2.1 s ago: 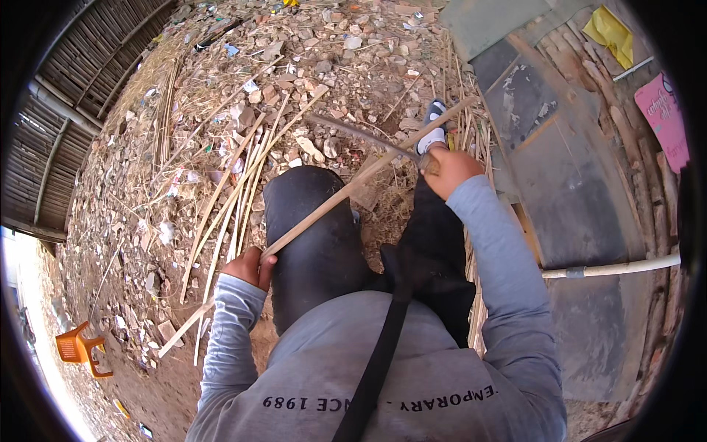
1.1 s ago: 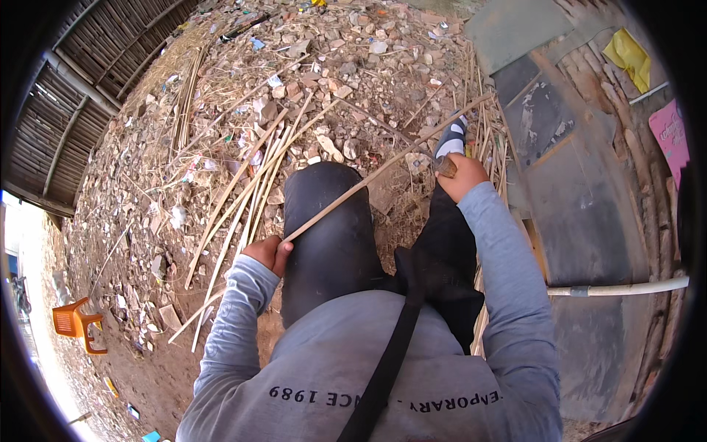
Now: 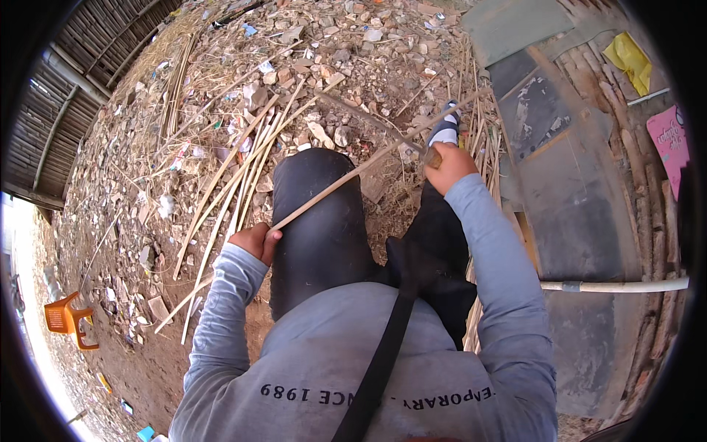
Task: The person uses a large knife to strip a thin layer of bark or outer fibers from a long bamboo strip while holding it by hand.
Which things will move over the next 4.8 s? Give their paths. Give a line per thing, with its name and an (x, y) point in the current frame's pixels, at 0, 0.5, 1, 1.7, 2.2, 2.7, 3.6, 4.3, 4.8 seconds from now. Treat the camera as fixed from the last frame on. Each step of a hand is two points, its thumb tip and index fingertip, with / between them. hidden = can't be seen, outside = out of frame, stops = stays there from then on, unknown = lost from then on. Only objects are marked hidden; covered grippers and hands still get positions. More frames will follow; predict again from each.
large knife with wooden handle: (382, 126) (353, 136) (391, 127) (376, 143) (407, 133) (388, 133) (420, 129) (401, 129) (388, 123)
left hand: (278, 232)/(262, 239) (279, 236)/(266, 243) (275, 239)/(266, 245) (275, 246)/(263, 251) (276, 245)/(263, 248) (274, 243)/(261, 246) stops
right hand: (424, 169)/(429, 152) (409, 177)/(413, 158) (433, 169)/(444, 159) (425, 179)/(434, 165) (434, 168)/(439, 151) (426, 168)/(432, 157) (437, 161)/(443, 155) (428, 161)/(436, 155) (432, 162)/(438, 152)

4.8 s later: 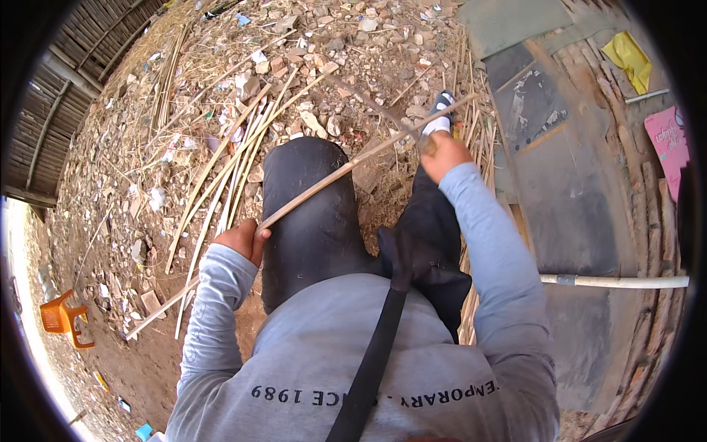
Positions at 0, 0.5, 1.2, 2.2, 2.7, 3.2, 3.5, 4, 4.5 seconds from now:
large knife with wooden handle: (382, 112) (363, 140) (365, 136) (375, 121) (393, 116) (394, 137) (390, 121) (393, 103) (428, 105)
right hand: (427, 151)/(433, 141) (417, 170)/(422, 157) (422, 163)/(425, 151) (428, 155)/(433, 147) (439, 157)/(447, 138) (449, 170)/(458, 156) (443, 163)/(451, 148) (437, 145)/(440, 131) (454, 149)/(460, 139)

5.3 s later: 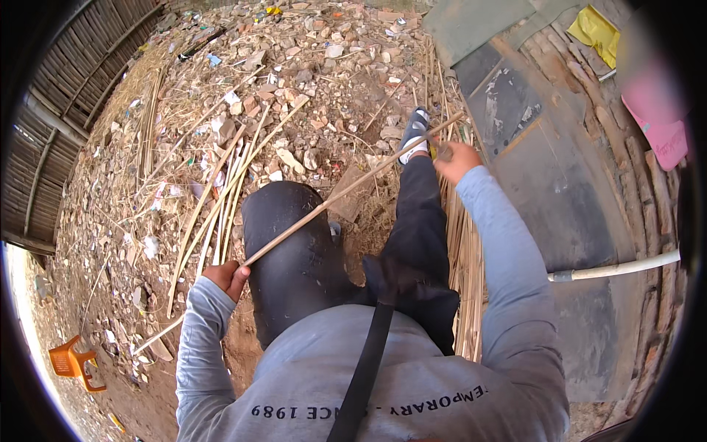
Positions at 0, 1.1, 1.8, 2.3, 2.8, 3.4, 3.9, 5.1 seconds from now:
large knife with wooden handle: (404, 117) (419, 129) (430, 124) (479, 123) (362, 142) (328, 190) (335, 147) (347, 142)
left hand: (249, 268)/(235, 278) (249, 269)/(232, 279) (246, 266)/(229, 275) (249, 288)/(241, 299) (256, 282)/(248, 290) (255, 276)/(244, 286) (256, 272)/(248, 279) (257, 268)/(254, 277)
right hand: (436, 161)/(443, 148) (462, 170)/(465, 158) (468, 161)/(472, 152) (475, 163)/(482, 159) (400, 193)/(412, 186) (388, 199)/(391, 185) (382, 181)/(385, 164) (391, 175)/(394, 166)

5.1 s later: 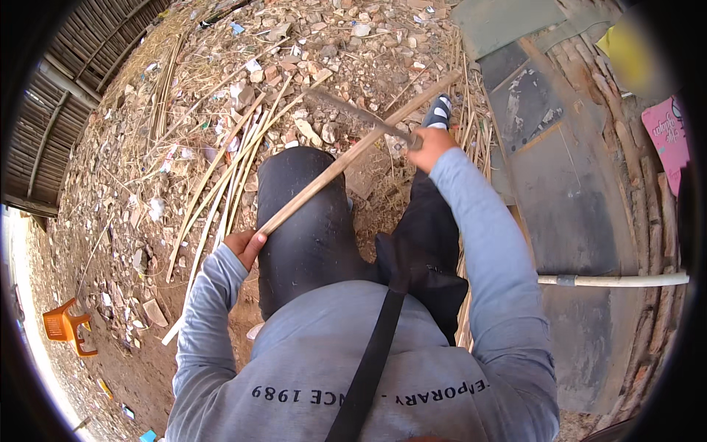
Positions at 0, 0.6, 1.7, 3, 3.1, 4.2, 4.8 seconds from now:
large knife with wooden handle: (368, 117) (375, 107) (388, 111) (440, 65) (440, 65) (455, 63) (496, 79)
left hand: (265, 235)/(260, 245) (260, 240)/(260, 246) (256, 246)/(254, 263) (259, 236)/(256, 249) stops
right hand: (410, 154)/(413, 146) (419, 147)/(422, 132) (451, 134)/(453, 120) (478, 110)/(484, 99) (478, 109)/(484, 98) (480, 115)/(491, 103) (487, 125)/(497, 122)

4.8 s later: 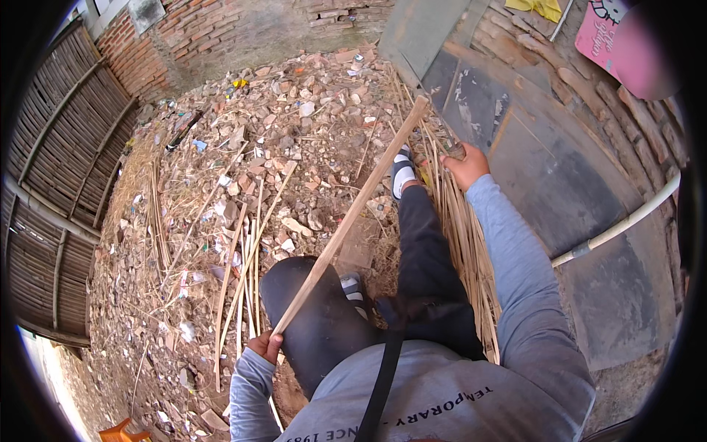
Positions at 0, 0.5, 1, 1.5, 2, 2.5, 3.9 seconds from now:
long bamboo strip: (318, 269) (317, 266) (322, 263) (323, 276) (336, 294) (250, 289) (318, 286)
large knife with wooden handle: (433, 108) (457, 78) (449, 64) (476, 80) (488, 116) (522, 169) (334, 222)
left hand: (280, 335)/(283, 343) (279, 335)/(281, 342) (282, 335)/(282, 333) (283, 332)/(278, 332) (289, 342)/(278, 350) (234, 363)/(235, 367) (291, 338)/(279, 346)
right hand: (444, 156)/(452, 148) (429, 117)/(432, 116) (422, 116)/(428, 115) (446, 129)/(452, 129) (468, 164)/(472, 164) (516, 181)/(521, 182) (382, 242)/(388, 231)

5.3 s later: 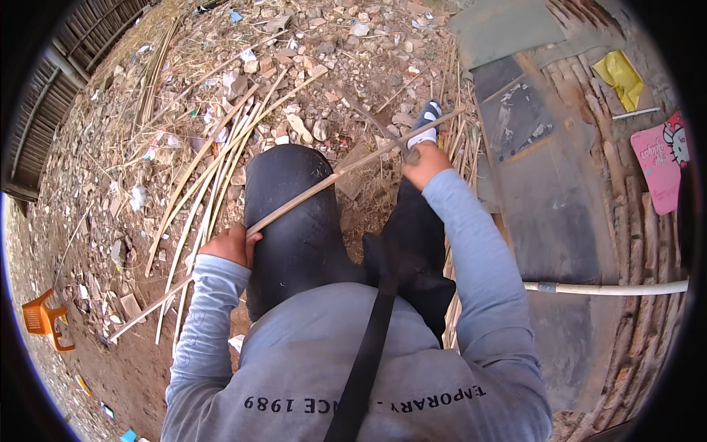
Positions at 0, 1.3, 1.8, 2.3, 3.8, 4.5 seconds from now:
long bamboo strip: (303, 197) (307, 196) (310, 198) stops
large knife with wooden handle: (378, 125) (369, 130) (369, 160) (405, 115) (419, 118) (425, 117)
right hand: (406, 168)/(410, 156) (398, 187)/(408, 165) (424, 180)/(434, 172) (428, 167)/(437, 162) (439, 170)/(442, 162) (450, 162)/(452, 151)

